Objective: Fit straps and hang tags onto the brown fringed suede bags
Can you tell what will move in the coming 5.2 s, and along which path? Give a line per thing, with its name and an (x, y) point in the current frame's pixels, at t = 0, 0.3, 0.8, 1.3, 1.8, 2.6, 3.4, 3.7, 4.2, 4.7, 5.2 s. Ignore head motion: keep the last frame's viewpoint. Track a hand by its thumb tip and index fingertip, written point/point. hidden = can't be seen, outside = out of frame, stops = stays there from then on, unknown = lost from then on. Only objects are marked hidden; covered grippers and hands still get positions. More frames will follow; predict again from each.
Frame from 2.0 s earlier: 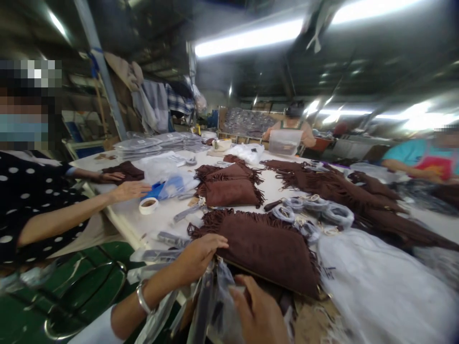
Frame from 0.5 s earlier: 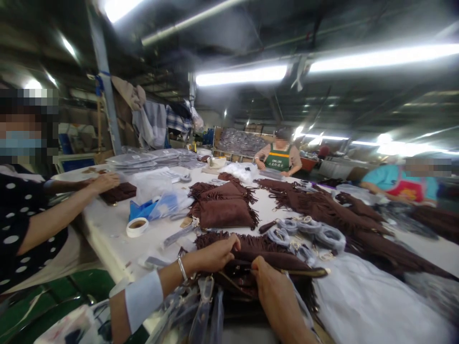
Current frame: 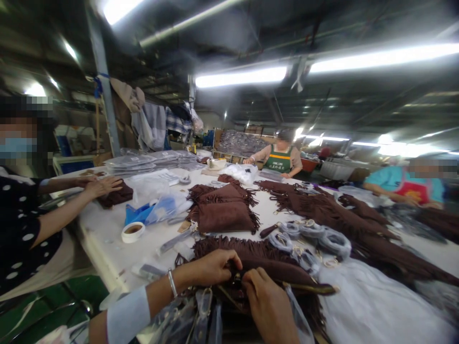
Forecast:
left hand: (225, 277)/(241, 270) (230, 281)/(242, 273) (235, 280)/(242, 276) (239, 281)/(242, 277) (241, 277)/(242, 275) (228, 272)/(241, 265) (237, 279)/(242, 267) (235, 281)/(242, 268) (235, 282)/(243, 272) (236, 274)/(242, 275) (231, 274)/(242, 270)
right hand: (252, 280)/(246, 286) (252, 283)/(246, 288) (253, 286)/(246, 287) (257, 284)/(249, 288) (260, 280)/(253, 285) (262, 268)/(254, 271) (260, 275)/(248, 274) (258, 275)/(244, 271) (255, 277)/(244, 277) stops

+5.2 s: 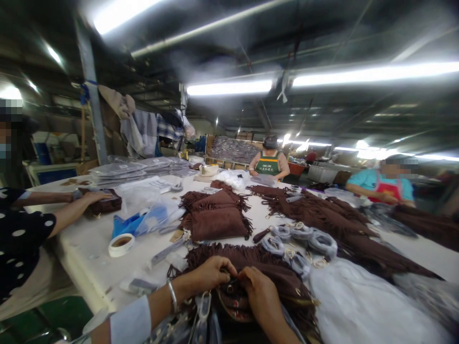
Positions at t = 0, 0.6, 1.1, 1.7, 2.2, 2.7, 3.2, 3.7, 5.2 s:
brown fringed suede bag: (251, 281) (250, 281) (249, 283) (247, 283) (253, 283) (257, 279) (253, 288) (259, 290) (255, 288)
coiled strap in plastic wrap: (273, 245) (273, 245) (273, 245) (273, 245) (273, 245) (273, 235) (229, 280) (222, 289) (213, 278)
left hand: (225, 283)/(236, 277) (228, 290)/(237, 281) (229, 281)/(234, 283) (238, 281)/(235, 282) (271, 248)/(273, 252) (276, 245)/(272, 243) (222, 285)/(230, 285) (246, 290)/(237, 290) (243, 286)/(246, 294)
right hand: (248, 280)/(240, 284) (249, 286)/(240, 286) (249, 285)/(240, 284) (266, 299)/(261, 291) (250, 291)/(247, 291) (252, 279)/(248, 288) (253, 283)/(249, 287) (256, 286)/(251, 286) (252, 297)/(254, 294)

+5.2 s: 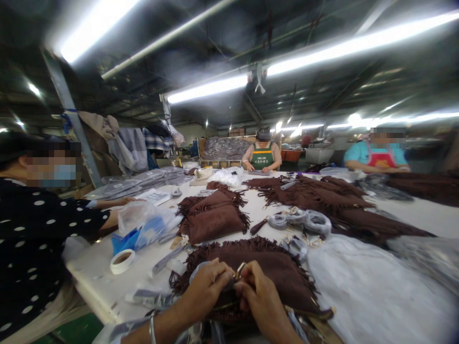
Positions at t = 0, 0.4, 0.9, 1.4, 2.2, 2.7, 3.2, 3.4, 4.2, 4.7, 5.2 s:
coiled strap in plastic wrap: (208, 275) (221, 283) (209, 271) (210, 270) (211, 270) (210, 271) (212, 271) (211, 270) (213, 271) (215, 276) outside
left hand: (232, 277)/(237, 284) (236, 273)/(234, 276) (240, 272)/(242, 277) (239, 281)/(243, 282) (237, 285)/(244, 286) (236, 286)/(243, 287) (237, 291)/(244, 292) (238, 291)/(244, 293) (239, 293)/(246, 295) (211, 269)/(216, 251) (220, 330)/outside
right hand: (242, 286)/(243, 282) (245, 287)/(245, 288) (253, 279)/(250, 277) (248, 280)/(248, 283) (247, 282)/(249, 287) (245, 285)/(249, 292) (245, 288)/(252, 294) (245, 290)/(253, 296) (245, 290)/(253, 297) (248, 294)/(250, 292) outside/(250, 317)

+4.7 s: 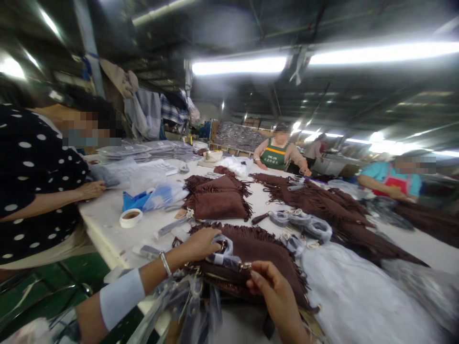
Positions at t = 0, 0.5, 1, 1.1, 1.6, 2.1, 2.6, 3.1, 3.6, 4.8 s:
brown fringed suede bag: (250, 258) (250, 258) (246, 257) (245, 253) (244, 252) (246, 256) (240, 262) (236, 257) (230, 188) (224, 194)
coiled strap in plastic wrap: (221, 250) (230, 327) (253, 313) (250, 286) (241, 278) hidden hidden hidden hidden hidden
left hand: (217, 244)/(223, 230) (226, 295)/(215, 315) (225, 262)/(229, 262) (227, 264)/(231, 262) (226, 261)/(235, 260) (262, 268)/(258, 270) (273, 281)/(297, 285) (258, 296)/(274, 262) (235, 195)/(241, 192) (254, 268)/(259, 249)
right hand: (253, 272)/(252, 272) (244, 312)/(249, 291) (255, 287)/(249, 287) (260, 268)/(255, 271) (245, 283)/(250, 262) (282, 289)/(281, 291) (279, 294)/(275, 295) unknown

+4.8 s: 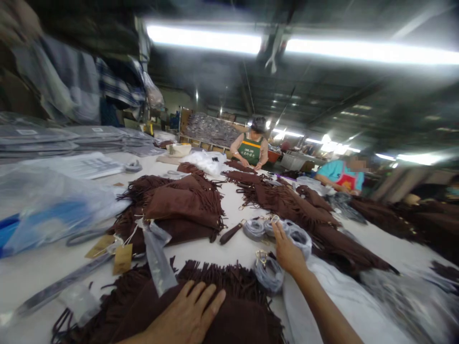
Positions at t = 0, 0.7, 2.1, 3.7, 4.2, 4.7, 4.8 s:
coiled strap in plastic wrap: (295, 237) (214, 316) (211, 327) stops
left hand: outside/(225, 297) (193, 288)/(201, 272) outside unknown
right hand: (282, 247)/(273, 225) outside/(217, 322) unknown

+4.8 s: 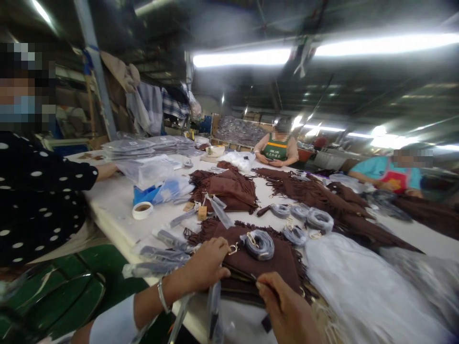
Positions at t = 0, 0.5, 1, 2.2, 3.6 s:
left hand: (227, 270)/(233, 255) (215, 261)/(225, 252) (222, 255)/(226, 255) (219, 245)/(223, 244) (219, 247)/(225, 249)
right hand: (263, 284)/(261, 290) (233, 277)/(231, 285) (278, 288)/(268, 269) (241, 254)/(235, 258) (241, 255)/(236, 258)

